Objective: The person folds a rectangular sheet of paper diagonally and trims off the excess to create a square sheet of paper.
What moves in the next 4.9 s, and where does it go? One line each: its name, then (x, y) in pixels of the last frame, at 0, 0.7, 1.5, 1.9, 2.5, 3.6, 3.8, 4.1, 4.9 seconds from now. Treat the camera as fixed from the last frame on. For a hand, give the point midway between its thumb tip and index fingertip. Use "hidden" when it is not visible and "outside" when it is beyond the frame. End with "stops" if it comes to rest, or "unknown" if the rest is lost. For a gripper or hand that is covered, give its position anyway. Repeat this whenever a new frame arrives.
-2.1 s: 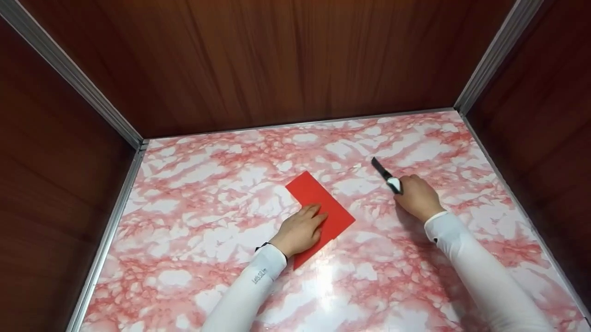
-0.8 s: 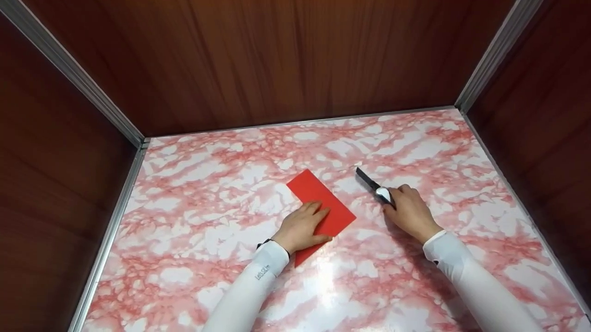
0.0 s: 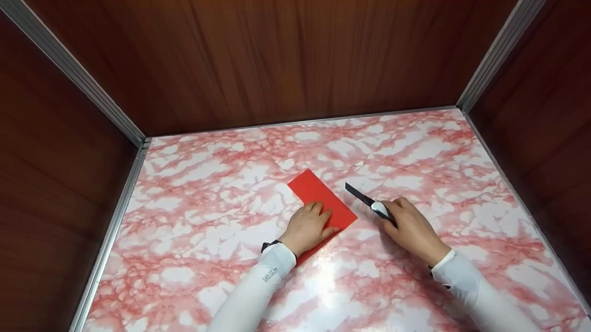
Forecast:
utility knife: (381, 210) (384, 216) (379, 229) (377, 227) (377, 227) (379, 226) (381, 225) (380, 223) (372, 218)
right hand: (386, 209) (388, 215) (381, 228) (381, 225) (382, 225) (384, 223) (386, 222) (385, 221) (376, 215)

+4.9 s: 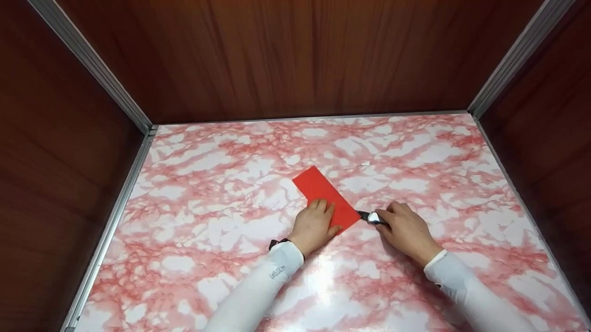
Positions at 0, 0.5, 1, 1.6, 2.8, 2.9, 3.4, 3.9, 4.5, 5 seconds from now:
utility knife: (376, 219) (375, 217) (377, 216) (377, 215) (368, 210) (368, 209) (369, 208) (370, 208) (363, 205) (360, 204)
right hand: (380, 217) (380, 215) (382, 214) (382, 214) (372, 208) (373, 208) (375, 207) (374, 207) (368, 204) (366, 202)

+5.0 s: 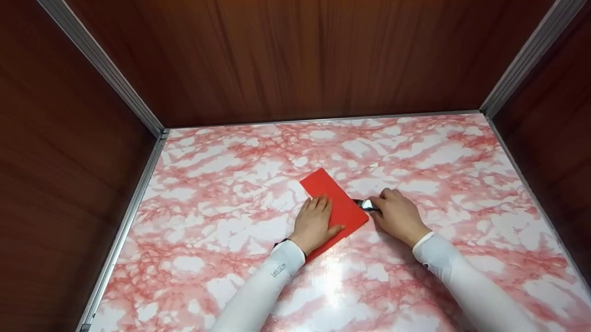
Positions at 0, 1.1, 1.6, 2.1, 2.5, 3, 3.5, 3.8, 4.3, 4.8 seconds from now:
utility knife: (368, 206) (372, 202) (366, 199) (361, 196) (360, 195) (362, 194) (364, 193) (364, 193) (361, 191) (356, 189)
right hand: (374, 204) (378, 201) (372, 197) (366, 195) (366, 194) (368, 194) (370, 194) (370, 194) (368, 192) (363, 189)

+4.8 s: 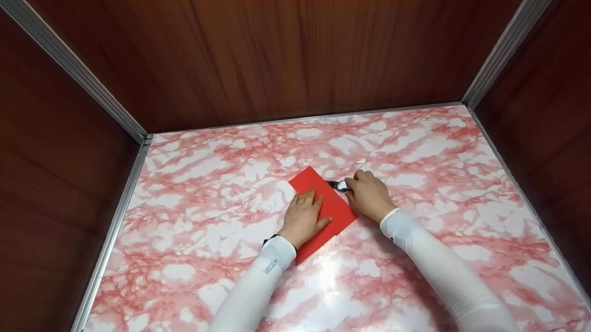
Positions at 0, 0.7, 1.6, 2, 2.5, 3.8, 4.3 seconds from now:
utility knife: (344, 186) (343, 184) (345, 183) (341, 182) (339, 180) (339, 179) (334, 177)
right hand: (351, 186) (349, 183) (351, 184) (347, 182) (345, 179) (346, 179) (341, 178)

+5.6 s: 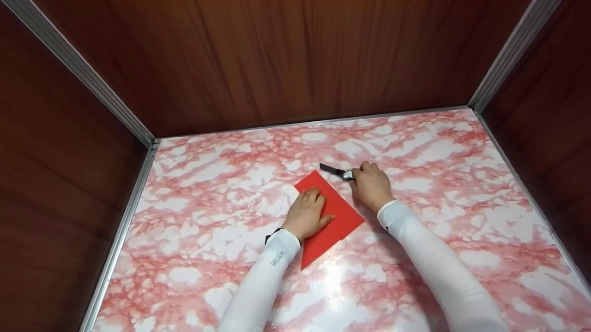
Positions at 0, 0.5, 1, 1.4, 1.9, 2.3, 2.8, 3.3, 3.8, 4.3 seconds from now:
utility knife: (351, 175) (373, 175) (404, 180) (412, 182) stops
red paper strip: (330, 203) (330, 203) (330, 203) (330, 203) (330, 203) (329, 203) (329, 203) (344, 201) (358, 199) (380, 197)
right hand: (357, 176) (379, 177) (410, 180) (417, 183) (392, 181) (337, 216) (336, 218) unknown

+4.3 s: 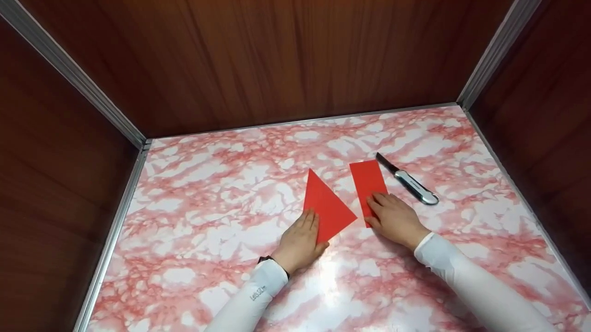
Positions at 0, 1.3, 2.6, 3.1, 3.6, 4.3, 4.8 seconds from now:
red paper sheet: (323, 216) (322, 216) (324, 216) (324, 215) (324, 215) (335, 202) (336, 207)
left hand: (327, 225) (328, 226) (329, 228) (332, 226) (328, 222) (340, 228) (322, 211)
right hand: (371, 206) (342, 202) (343, 200) (344, 200) (344, 195) (344, 190) (351, 182)

